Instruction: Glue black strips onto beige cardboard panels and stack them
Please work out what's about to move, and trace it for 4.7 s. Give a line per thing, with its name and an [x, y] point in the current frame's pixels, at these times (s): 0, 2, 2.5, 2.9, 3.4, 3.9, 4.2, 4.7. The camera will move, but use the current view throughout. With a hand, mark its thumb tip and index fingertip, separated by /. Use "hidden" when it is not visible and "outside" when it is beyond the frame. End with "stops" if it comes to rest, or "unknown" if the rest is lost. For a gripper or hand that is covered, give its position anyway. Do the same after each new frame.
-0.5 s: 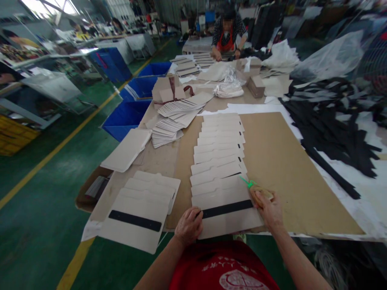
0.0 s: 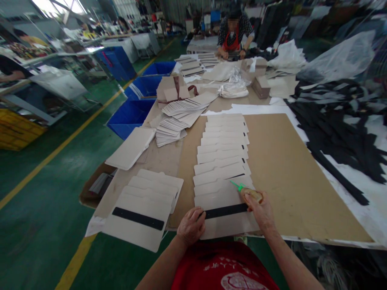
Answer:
glue bottle with green nozzle: [250, 195] [258, 178] [245, 181] [233, 183] [220, 186] [224, 183] [251, 174] [254, 170]
left hand: [202, 222]/[207, 214] [196, 191]/[200, 184] [197, 192]/[200, 185] [197, 193]/[200, 185] [197, 193]/[201, 185] [197, 193]/[200, 186] [198, 192]/[199, 184] [198, 189]/[195, 175]
right hand: [247, 194]/[253, 193] [254, 175]/[259, 175] unknown

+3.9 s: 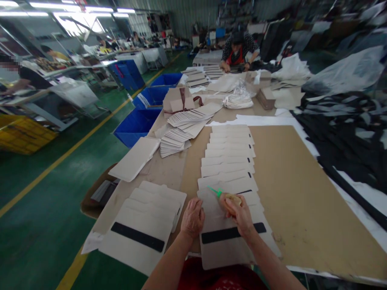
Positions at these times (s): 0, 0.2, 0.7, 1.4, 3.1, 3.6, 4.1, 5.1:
glue bottle with green nozzle: [230, 201] [259, 192] [262, 186] [243, 186] [259, 177] [248, 176] [237, 176] [224, 175]
left hand: [201, 209]/[205, 201] [202, 209]/[203, 200] [202, 204]/[199, 190] [203, 204]/[199, 189] [204, 173]/[208, 170] [202, 174]/[207, 171] [203, 176]/[207, 173] [199, 177]/[202, 168]
right hand: [228, 198]/[231, 198] [255, 189]/[261, 190] [257, 182]/[264, 183] [237, 185]/[245, 185] [255, 172]/[264, 176] unknown

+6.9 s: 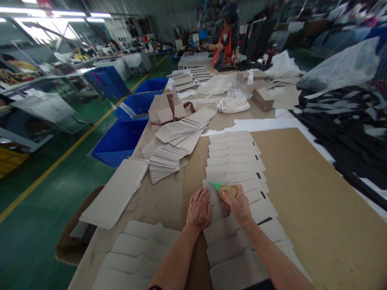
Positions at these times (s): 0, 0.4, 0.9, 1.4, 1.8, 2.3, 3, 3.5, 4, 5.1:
glue bottle with green nozzle: [228, 192] [242, 188] [245, 183] [248, 178] [230, 177] [225, 178] [266, 168] hidden hidden [249, 162]
left hand: [207, 204]/[211, 192] [207, 203]/[210, 192] [206, 203]/[210, 192] [207, 203]/[210, 192] [207, 204]/[210, 192] [207, 203]/[207, 190] [206, 170]/[208, 161] [206, 171]/[209, 163] [207, 172]/[211, 164] [209, 172]/[212, 167]
right hand: [224, 191]/[229, 189] [241, 185]/[245, 185] unknown

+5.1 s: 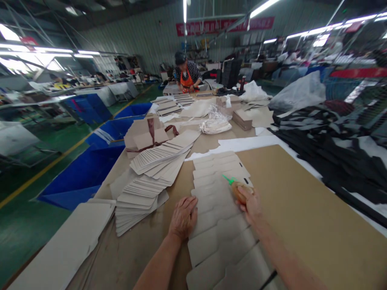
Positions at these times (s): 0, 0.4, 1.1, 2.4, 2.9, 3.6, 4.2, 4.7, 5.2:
glue bottle with green nozzle: [241, 190] [257, 182] [237, 185] hidden [239, 173] [215, 179] [234, 171] [245, 165] [234, 167]
right hand: [238, 186]/[243, 188] [252, 178]/[260, 180] [232, 182]/[238, 182] unknown

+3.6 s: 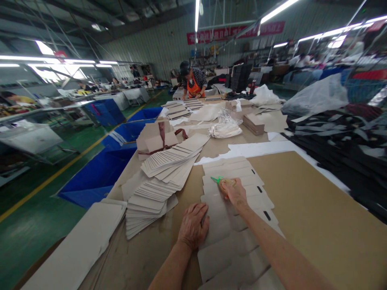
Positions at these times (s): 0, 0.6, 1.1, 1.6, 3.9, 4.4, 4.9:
glue bottle with green nozzle: [227, 185] [246, 178] [258, 172] [246, 174] hidden [232, 167] [221, 170]
right hand: [223, 183]/[229, 182] [245, 174]/[249, 176] [254, 167]/[263, 169] [242, 170]/[249, 171] unknown

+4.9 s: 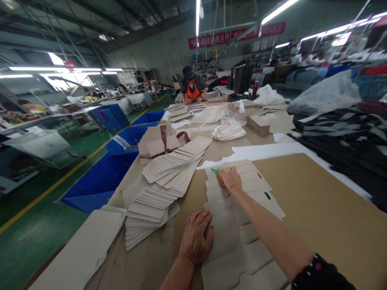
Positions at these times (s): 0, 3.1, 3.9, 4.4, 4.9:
bunch of black strips: [381, 205] outside hidden hidden hidden
right hand: [221, 172]/[227, 171] outside outside unknown

